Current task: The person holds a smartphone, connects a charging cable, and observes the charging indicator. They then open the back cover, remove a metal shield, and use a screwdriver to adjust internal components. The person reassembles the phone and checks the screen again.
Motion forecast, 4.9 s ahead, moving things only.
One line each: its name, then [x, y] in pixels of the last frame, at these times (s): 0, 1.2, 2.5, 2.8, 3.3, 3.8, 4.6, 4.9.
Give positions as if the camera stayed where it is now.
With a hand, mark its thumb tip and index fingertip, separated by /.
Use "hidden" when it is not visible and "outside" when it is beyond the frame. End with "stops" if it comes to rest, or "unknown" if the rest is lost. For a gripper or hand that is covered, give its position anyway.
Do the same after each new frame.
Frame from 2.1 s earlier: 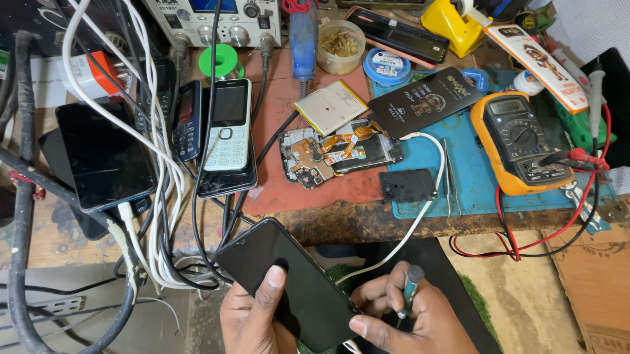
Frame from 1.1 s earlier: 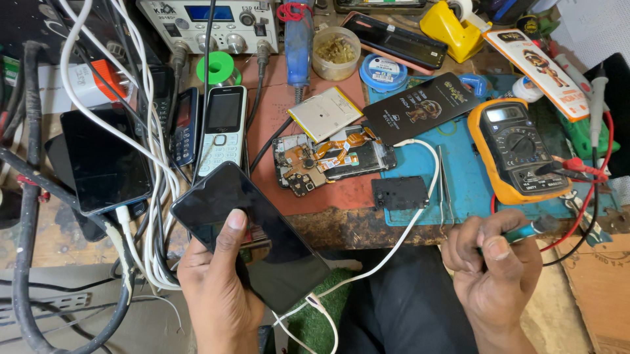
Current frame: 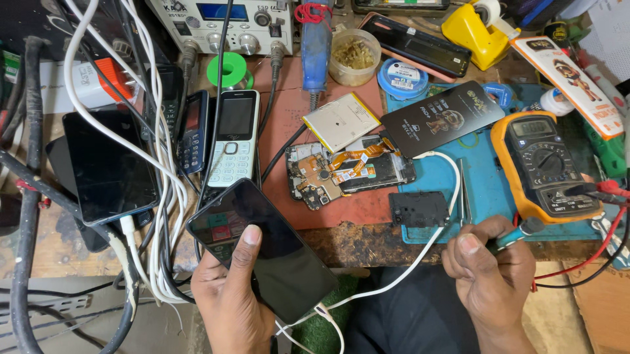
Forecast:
black smartphone: [263, 251] [234, 257] [195, 287] [201, 286] [178, 299] [182, 320] [171, 327] [170, 328]
green precision screwdriver: [506, 239] [480, 192] [489, 210] stops
white charging cable: [405, 274] [405, 274] [372, 308] [375, 305] [382, 316] outside stops
left hand: [251, 234]/[250, 220] [219, 236]/[220, 219] [161, 266]/[171, 245] [163, 265]/[172, 241] [123, 281]/[138, 255] [120, 301]/[141, 277] [111, 311]/[133, 283] [116, 311]/[130, 281]
right hand: [470, 240]/[475, 251] [476, 201]/[499, 190] [291, 345]/[302, 326] [296, 340]/[309, 323] outside/[315, 325] outside outside outside

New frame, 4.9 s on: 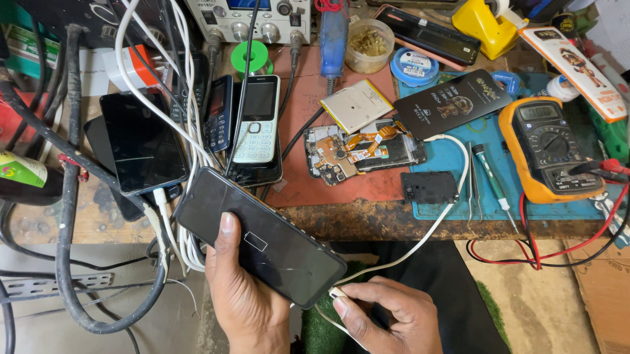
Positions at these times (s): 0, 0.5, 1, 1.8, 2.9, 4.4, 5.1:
black smartphone: [259, 237] [251, 240] [254, 239] [271, 239] [307, 225] [315, 207] [314, 206]
white charging cable: [399, 261] [403, 263] [410, 263] [412, 259] [438, 243] [426, 239] [426, 239]
left hand: [227, 220]/[229, 204] [211, 222]/[218, 208] [213, 224]/[220, 205] [228, 218]/[238, 199] [289, 208]/[288, 193] [304, 189]/[300, 179] [303, 189]/[300, 179]
right hand: [342, 308]/[342, 292] [351, 309]/[351, 293] [357, 308]/[356, 291] [356, 310]/[355, 292] [382, 281]/[381, 252] [473, 209]/[473, 214] [471, 208]/[471, 214]

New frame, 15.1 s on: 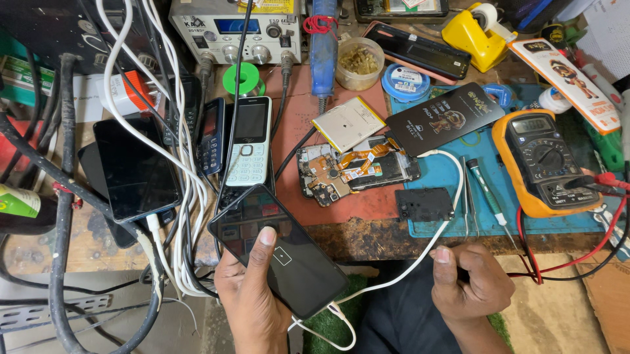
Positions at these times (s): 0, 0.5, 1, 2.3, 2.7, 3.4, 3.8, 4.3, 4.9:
black smartphone: [279, 252] [279, 250] [278, 250] [276, 246] [276, 248] [276, 247] [275, 246] [265, 249] [260, 249]
left hand: [268, 235]/[263, 217] [268, 232]/[264, 218] [268, 233]/[262, 217] [266, 228]/[261, 213] [266, 229]/[260, 214] [263, 227]/[259, 211] [263, 227]/[260, 213] [253, 231]/[248, 212] [249, 229]/[245, 213]

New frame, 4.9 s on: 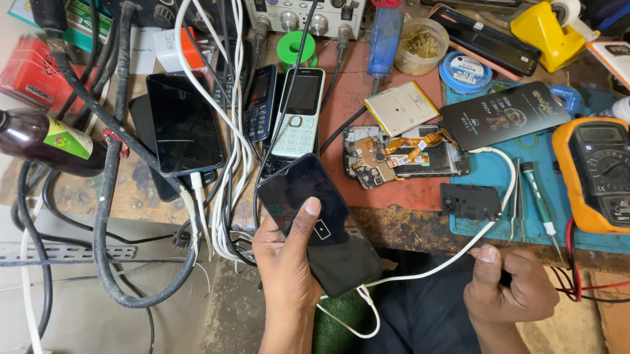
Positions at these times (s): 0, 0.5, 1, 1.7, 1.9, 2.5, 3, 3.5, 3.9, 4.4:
left hand: [312, 204]/[307, 187] [319, 205]/[316, 190] [319, 205]/[316, 191] [315, 207]/[311, 192] [310, 214]/[309, 200] [307, 214]/[304, 203] [312, 213]/[309, 202] stops

